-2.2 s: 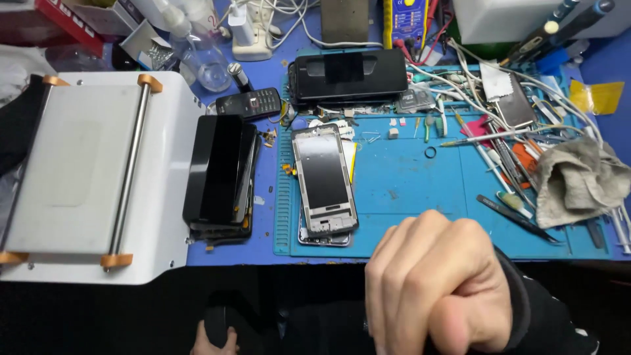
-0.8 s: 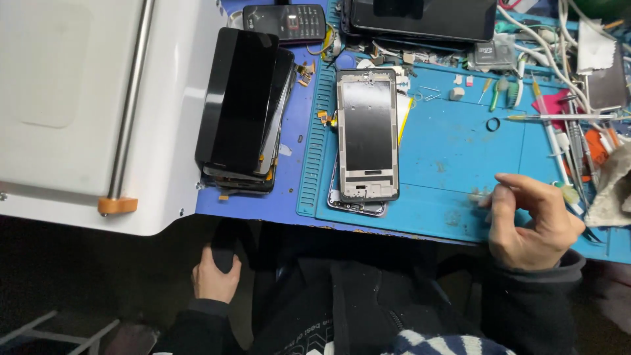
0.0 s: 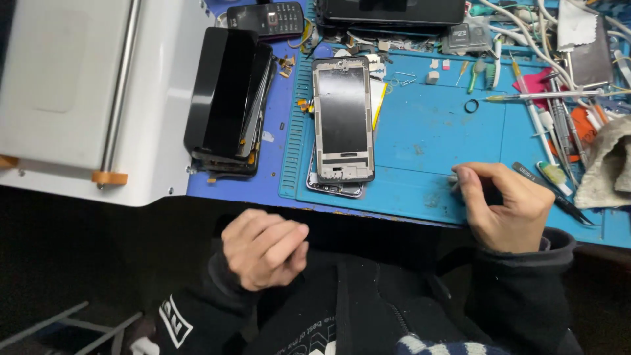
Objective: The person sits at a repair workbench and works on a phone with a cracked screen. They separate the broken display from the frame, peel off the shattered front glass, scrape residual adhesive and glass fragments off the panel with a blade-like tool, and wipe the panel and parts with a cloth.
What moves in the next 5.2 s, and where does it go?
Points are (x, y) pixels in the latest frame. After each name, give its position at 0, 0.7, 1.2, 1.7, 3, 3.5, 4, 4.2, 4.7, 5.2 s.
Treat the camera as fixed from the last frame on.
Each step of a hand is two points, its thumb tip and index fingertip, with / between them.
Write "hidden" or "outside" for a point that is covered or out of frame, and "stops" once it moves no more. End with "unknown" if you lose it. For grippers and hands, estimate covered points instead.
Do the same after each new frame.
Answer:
phone mid-frame with black inner panel: (343, 119) (347, 110) (320, 103) (328, 137) (451, 152) (437, 147) (443, 146) (445, 149) (444, 143) (450, 143)
small black screen piece: hidden hidden hidden hidden (326, 155) (335, 152) (343, 154) stops
left hand: (303, 235)/(302, 224) (379, 128)/(345, 57) (351, 136)/(298, 57) (346, 176)/(299, 96) (375, 252)/(386, 227) (336, 186)/(324, 147) (330, 175)/(327, 146) (339, 172)/(321, 125) (372, 174)/(321, 102) (316, 116)/(348, 72)
right hand: (465, 165)/(463, 168) (460, 166)/(458, 163) (462, 166)/(461, 163) (436, 194)/(434, 161) (435, 203)/(480, 132) (429, 189)/(464, 140) (432, 190)/(471, 140) (433, 193)/(473, 138) (432, 188)/(472, 131) (433, 187)/(481, 131)

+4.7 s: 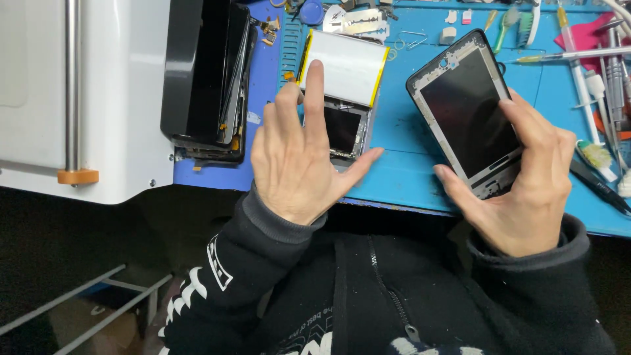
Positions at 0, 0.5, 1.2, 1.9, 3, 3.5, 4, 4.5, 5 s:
phone mid-frame with black inner panel: (468, 116) (475, 113) (471, 116) (501, 108) (366, 87) (359, 97) (355, 92) (356, 89) (357, 97)
silver battery with yellow edges: (344, 68) (344, 68) (346, 65) (230, 107) (194, 159) (208, 158) (288, 150) (303, 149) (282, 190)
left hand: (377, 152)/(310, 63) (310, 80)/(349, 21) (323, 84)/outside (276, 139)/(216, 39) (240, 189)/(205, 96) (250, 190)/(218, 98) (305, 176)/(284, 109) (323, 178)/(301, 103) (308, 223)/(283, 128)
right hand: (448, 170)/(508, 101) (450, 169)/(520, 102) (449, 170)/(515, 104) (458, 173)/(530, 111) (370, 133)/(415, 45) (351, 147)/(392, 66) (359, 154)/(380, 89) (367, 145)/(376, 95) (367, 175)/(375, 129)

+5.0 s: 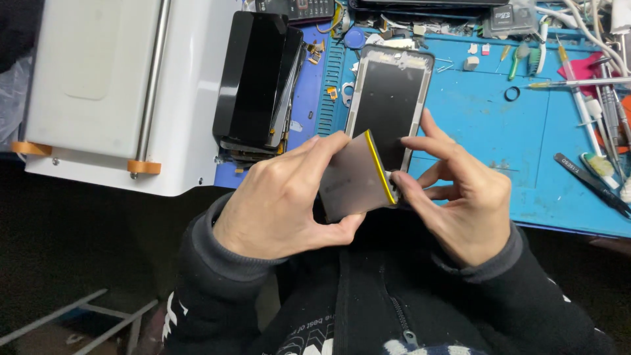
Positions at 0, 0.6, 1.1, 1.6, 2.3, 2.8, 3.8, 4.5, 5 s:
phone mid-frame with black inner panel: (386, 116) (381, 122) (382, 124) (385, 118) (385, 118) (385, 118) (400, 109) stops
silver battery with yellow edges: (353, 177) (356, 166) (350, 161) (382, 116) (403, 115) (392, 118) (406, 105) stops
left hand: (356, 218)/(342, 135) (359, 196)/(344, 132) (356, 191)/(335, 126) (404, 130)/(349, 120) (429, 126)/(376, 70) (412, 148)/(365, 77) (416, 142)/(354, 73) (389, 133)/(363, 104) (390, 138)/(358, 100)
right hand: (401, 180)/(410, 139) (391, 169)/(397, 138) (393, 166)/(401, 137) (428, 157)/(435, 132) (440, 159)/(444, 143) (445, 159)/(453, 144) (454, 172)/(452, 119) (435, 187)/(433, 134) (439, 187)/(435, 136)

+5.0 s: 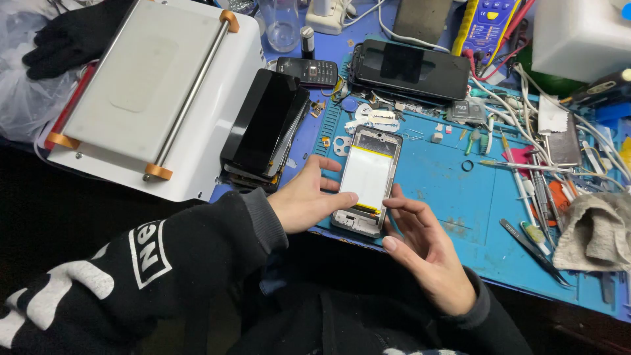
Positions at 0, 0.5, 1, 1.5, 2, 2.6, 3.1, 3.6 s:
phone mid-frame with black inner panel: (367, 180) (369, 182) (370, 182) (409, 199) (436, 174) (444, 94) (436, 91) (428, 89)
silver battery with yellow edges: (367, 178) (369, 180) (371, 180) (406, 195) (433, 175) (435, 91) (428, 86) (425, 85)
lavender phone back housing: hidden hidden hidden (399, 198) (409, 188) (428, 116) (431, 112) (425, 113)
left hand: (353, 199)/(332, 168) (345, 191)/(333, 157) (355, 200)/(334, 156) (388, 224)/(371, 176) (397, 258)/(382, 194) (346, 242)/(354, 205) (386, 112)/(416, 48) (386, 109)/(395, 58)
right hand: (387, 243)/(387, 202) (392, 243)/(393, 204) (395, 242)/(396, 203) (428, 221)/(431, 186) (454, 186)/(448, 167) (452, 86)/(441, 74) (442, 76)/(430, 64) (443, 73)/(437, 55)

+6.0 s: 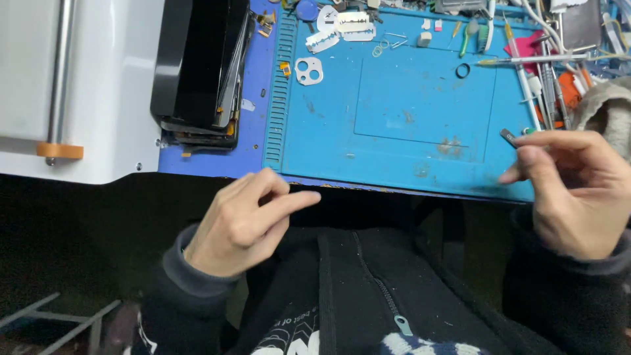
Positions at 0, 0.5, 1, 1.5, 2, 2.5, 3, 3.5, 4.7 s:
black tweezers: (527, 156) (566, 160) stops
dirty grey cloth: (606, 110) (526, 145) (412, 195) (365, 163) (295, 164) (324, 250) (459, 327) (371, 280) hidden
left hand: (287, 211)/(311, 193) (323, 246)/(338, 237) (411, 240)/(414, 150) (320, 261)/(341, 224) (283, 197)/(290, 179) (277, 192)/(280, 190) (278, 192)/(275, 194) (281, 194)/(280, 199) (238, 113)/(193, 56)

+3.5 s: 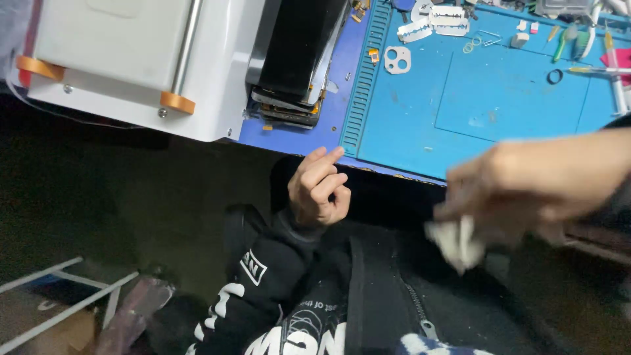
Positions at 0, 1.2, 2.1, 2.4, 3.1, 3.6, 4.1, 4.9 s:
black display panel with punch hole: hidden outside outside (345, 14) (522, 26) (486, 57) (486, 47) outside
left hand: (335, 173)/(340, 174) (323, 80)/(300, 16) (344, 71)/(341, 37) (372, 112)/(369, 64) (325, 36)/outside (328, 26)/outside (328, 18)/outside outside
right hand: (482, 225)/(444, 221) (600, 133)/outside (435, 108)/(416, 65) (393, 36)/(382, 40) (530, 82)/(534, 49) (500, 104)/(493, 75) (494, 101)/(501, 26) outside

